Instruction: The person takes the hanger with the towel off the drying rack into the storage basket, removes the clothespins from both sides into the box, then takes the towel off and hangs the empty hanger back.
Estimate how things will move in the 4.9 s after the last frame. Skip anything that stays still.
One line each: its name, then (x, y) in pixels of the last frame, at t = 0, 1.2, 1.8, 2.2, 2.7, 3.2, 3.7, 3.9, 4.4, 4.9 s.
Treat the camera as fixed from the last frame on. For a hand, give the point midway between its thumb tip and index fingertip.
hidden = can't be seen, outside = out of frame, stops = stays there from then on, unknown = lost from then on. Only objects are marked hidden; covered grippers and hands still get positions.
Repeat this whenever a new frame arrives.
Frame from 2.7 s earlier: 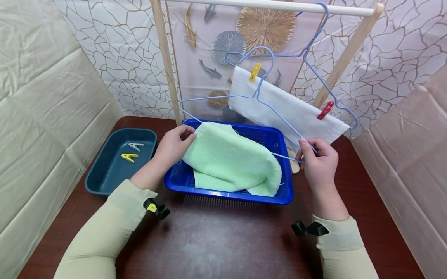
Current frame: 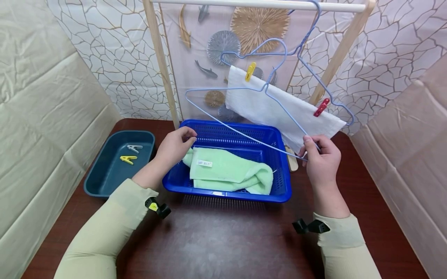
thin light blue wire hanger: (265, 90) (250, 66) (235, 23) (216, 22) (206, 27) (200, 34) (194, 45) stops
left hand: (201, 138) (175, 106) (172, 82) stops
right hand: (308, 140) (300, 115) (286, 82) (269, 75) (255, 80) (249, 86) (244, 92) (242, 93) (241, 93) (245, 96)

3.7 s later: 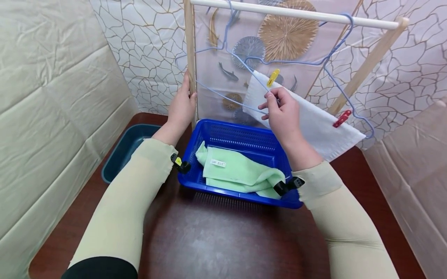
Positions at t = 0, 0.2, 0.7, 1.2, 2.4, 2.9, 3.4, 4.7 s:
right hand: (270, 96) (268, 98) (266, 98) (269, 101) (316, 107) (357, 100) (362, 106) (354, 112)

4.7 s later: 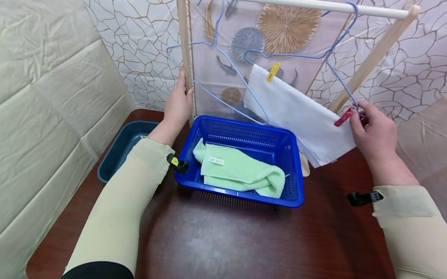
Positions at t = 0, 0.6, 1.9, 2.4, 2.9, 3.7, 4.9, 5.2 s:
thick blue hanger: (327, 56) (328, 50) (344, 55) (345, 76) (333, 94) (318, 128) (320, 111) (318, 94)
white towel: (300, 115) (301, 114) (307, 124) (315, 140) (314, 151) (310, 168) (296, 160) (289, 156)
yellow clothespin: (273, 72) (272, 67) (277, 72) (281, 91) (274, 109) (266, 136) (253, 128) (245, 115)
red clothespin: (344, 117) (346, 115) (363, 128) (372, 143) (368, 155) (361, 179) (364, 169) (358, 156)
left hand: (193, 78) (193, 81) (193, 91) (192, 94) (192, 101) (191, 106) (192, 119) (193, 121)
right hand: (357, 108) (361, 103) (377, 116) (383, 132) (377, 146) (366, 172) (371, 157) (366, 142)

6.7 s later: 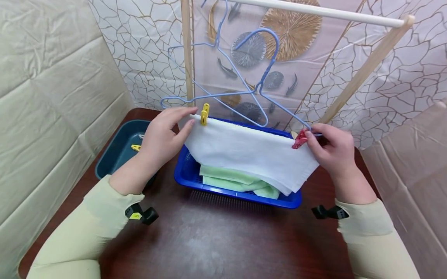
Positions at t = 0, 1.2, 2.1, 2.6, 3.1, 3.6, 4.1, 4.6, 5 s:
thick blue hanger: (258, 89) (252, 90) (257, 90) (259, 89) (270, 83) (271, 83) (273, 85) (275, 88) (276, 89)
white towel: (249, 153) (247, 152) (248, 153) (248, 151) (252, 145) (251, 144) (254, 145) (256, 147) (256, 149)
yellow clothespin: (205, 114) (201, 115) (200, 118) (196, 111) (185, 113) (172, 126) (153, 137) (143, 147) (138, 152)
red clothespin: (300, 139) (295, 140) (299, 142) (299, 141) (306, 140) (306, 140) (310, 141) (312, 141) (313, 143)
left hand: (201, 116) (207, 111) (206, 114) (198, 104) (188, 109) (179, 124) (164, 137) (154, 149) (148, 154)
right hand: (311, 132) (307, 131) (310, 134) (310, 133) (317, 131) (318, 131) (321, 132) (322, 134) (324, 136)

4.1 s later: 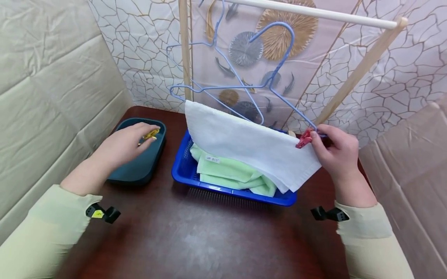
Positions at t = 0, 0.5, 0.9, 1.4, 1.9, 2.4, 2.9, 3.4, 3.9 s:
yellow clothespin: (151, 135) (143, 144) (138, 149) (135, 157) stops
left hand: (162, 135) (152, 146) (147, 152) (144, 156) (142, 157) (140, 151) (142, 145) (161, 138) (180, 137)

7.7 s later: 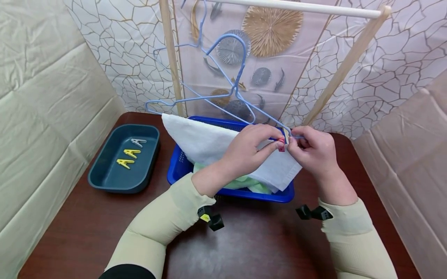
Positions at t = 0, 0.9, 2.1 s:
white towel: (223, 146) (249, 161) (239, 154)
red clothespin: (281, 144) (262, 133) (231, 134)
left hand: (287, 142) (268, 132) (237, 135)

